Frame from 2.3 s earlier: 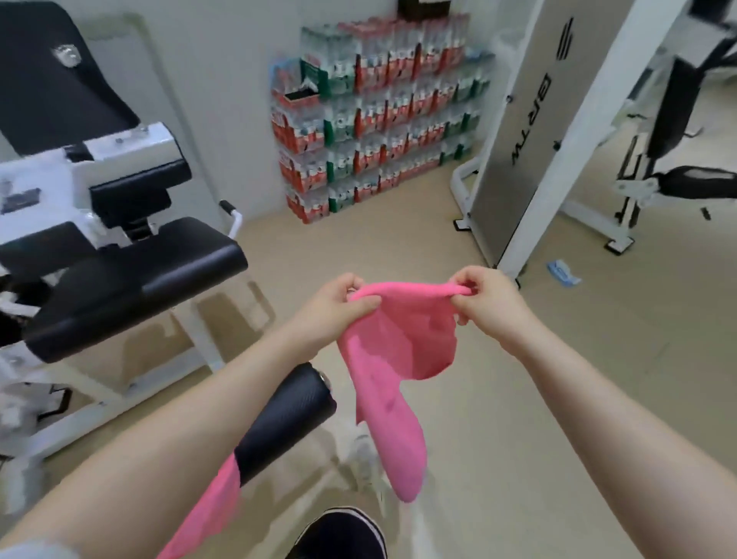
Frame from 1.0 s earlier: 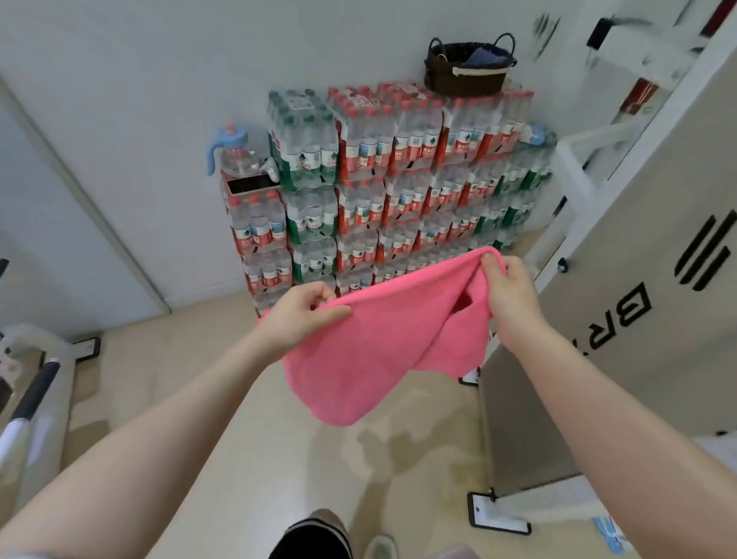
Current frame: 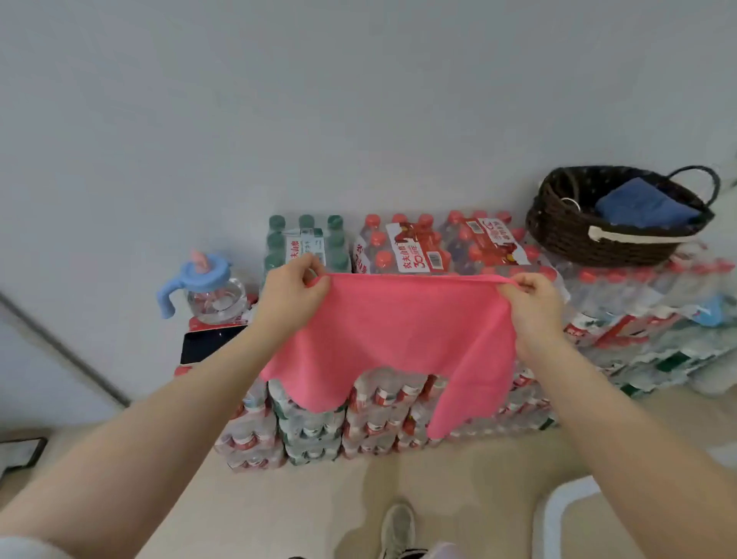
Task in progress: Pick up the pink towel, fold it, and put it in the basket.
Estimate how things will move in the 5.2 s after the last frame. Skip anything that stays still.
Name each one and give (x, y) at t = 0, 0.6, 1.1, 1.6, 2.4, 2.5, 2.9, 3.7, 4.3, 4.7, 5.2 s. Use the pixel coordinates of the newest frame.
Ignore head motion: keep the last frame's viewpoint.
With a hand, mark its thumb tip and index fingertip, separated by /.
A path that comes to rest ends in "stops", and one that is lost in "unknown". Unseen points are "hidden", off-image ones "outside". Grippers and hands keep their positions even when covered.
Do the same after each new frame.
pink towel: (397, 328) (385, 261) (379, 250) (400, 252) (403, 246) (398, 243) (377, 243) (408, 243) (447, 246) (447, 242) (433, 236)
left hand: (322, 276)/(323, 279) (320, 186)/(324, 184) (451, 232)/(439, 220) (459, 226)/(441, 209) (277, 230)/(270, 244) (274, 226)/(267, 234) (256, 192)/(256, 188) (299, 258)/(298, 268) (437, 263)/(428, 267) (463, 267)/(459, 262) (443, 260)/(451, 259)
right hand: (496, 282)/(504, 281) (448, 199)/(448, 201) (475, 235)/(476, 239) (495, 182)/(487, 183) (295, 221)/(293, 220) (293, 220)/(296, 219) (292, 191)/(290, 182) (414, 255)/(404, 245) (512, 285)/(504, 292) (512, 256)/(507, 252) (454, 257)/(445, 248)

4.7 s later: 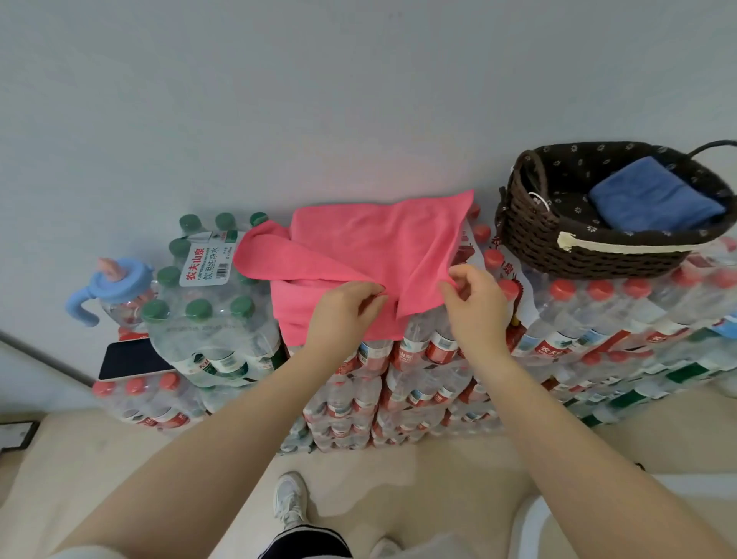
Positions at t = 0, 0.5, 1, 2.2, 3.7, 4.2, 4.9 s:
pink towel: (363, 259) (343, 252) (340, 255) (372, 330) (338, 422) (364, 285) (374, 267)
left hand: (380, 293)/(381, 285) (355, 284)/(365, 283) (354, 286)/(360, 288) (277, 258)/(291, 259) (230, 379)/(238, 370) (274, 209)/(279, 206) (289, 224)/(295, 217)
right hand: (445, 279)/(440, 274) (369, 281)/(361, 267) (364, 283)/(360, 281) (458, 331)/(447, 332) (469, 363)/(458, 366) (453, 205)/(450, 207) (424, 203)/(426, 196)

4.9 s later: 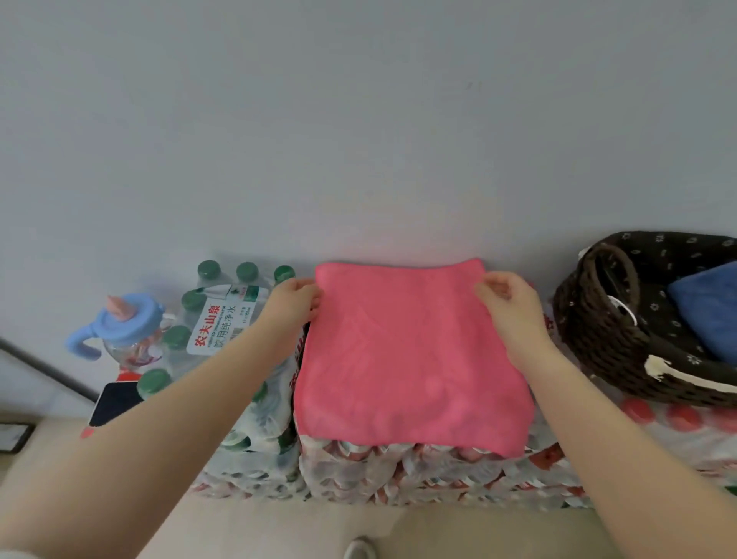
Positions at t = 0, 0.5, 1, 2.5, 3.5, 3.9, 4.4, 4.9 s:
pink towel: (409, 355) (406, 359) (409, 365) (409, 425) (405, 343) (406, 338) (411, 342) (398, 339)
left hand: (317, 292)/(325, 286) (307, 378)/(304, 400) (318, 410)/(313, 426) (293, 475)/(296, 461) (315, 291)/(312, 299) (341, 289)/(335, 263) (403, 370)/(368, 286) (454, 362)/(448, 296)
right hand: (476, 285)/(478, 275) (504, 401)/(529, 384) (505, 437)/(528, 396) (554, 481)/(546, 468) (496, 295)/(498, 300) (479, 291)/(483, 273) (446, 327)/(475, 287) (484, 315)/(492, 329)

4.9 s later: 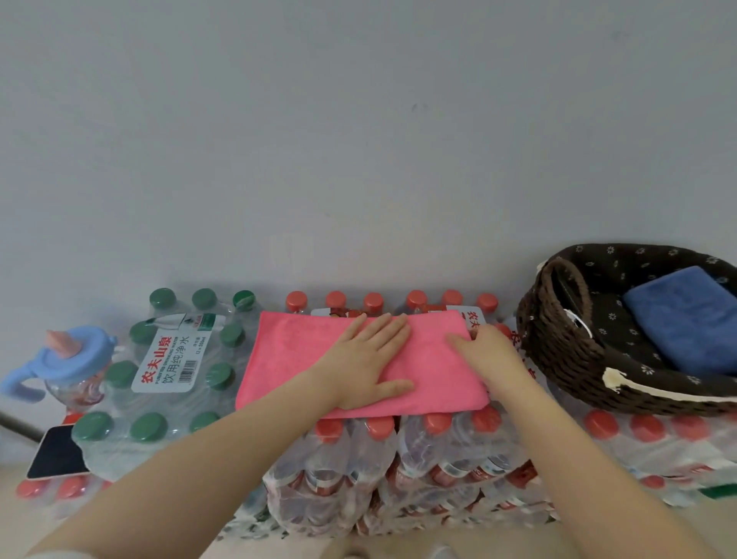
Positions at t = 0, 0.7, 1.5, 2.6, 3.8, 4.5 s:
pink towel: (363, 362) (319, 362) (316, 357) (369, 357) (376, 373) (613, 291)
left hand: (416, 385)/(411, 315) (285, 328)/(283, 297) (287, 348)/(290, 348) (380, 363)/(382, 340) (354, 371)/(376, 343) (554, 278)/(569, 245)
right hand: (449, 333)/(458, 346) (335, 337)/(348, 327) (303, 347)/(338, 314) (385, 344)/(394, 320) (387, 351)/(371, 351) (682, 267)/(688, 259)

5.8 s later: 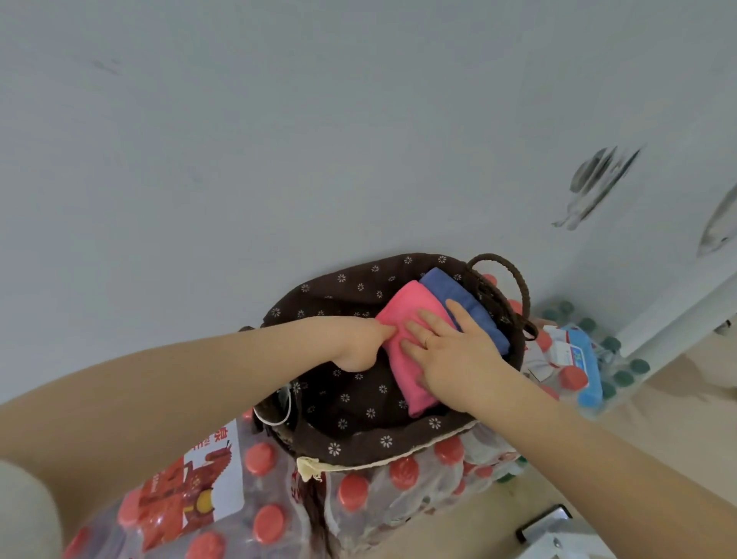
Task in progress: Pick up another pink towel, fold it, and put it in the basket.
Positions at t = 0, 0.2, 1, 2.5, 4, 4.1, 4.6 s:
right hand: (409, 362)/(391, 325) (404, 356)/(391, 329) outside unknown

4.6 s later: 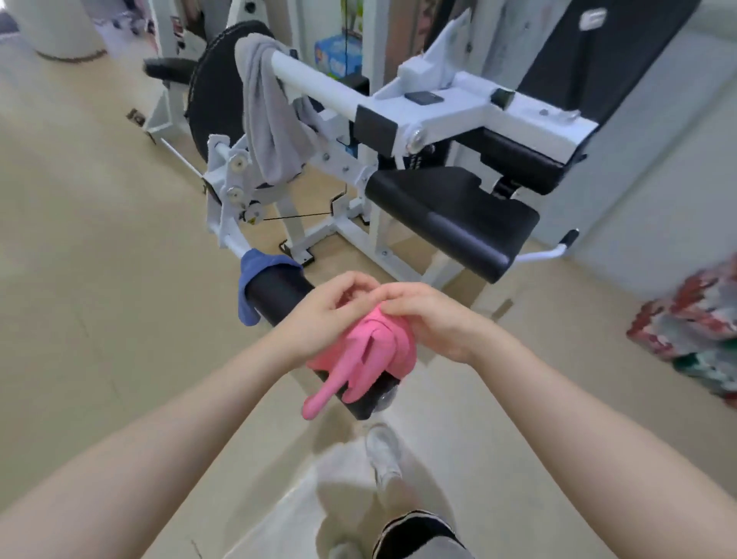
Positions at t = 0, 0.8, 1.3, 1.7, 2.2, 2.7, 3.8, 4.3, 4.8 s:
pink towel: (366, 355) outside outside outside outside outside outside outside outside
left hand: (390, 294)/(390, 294) outside outside outside outside outside outside outside outside
right hand: (375, 314)/(364, 316) outside outside outside outside outside outside outside outside

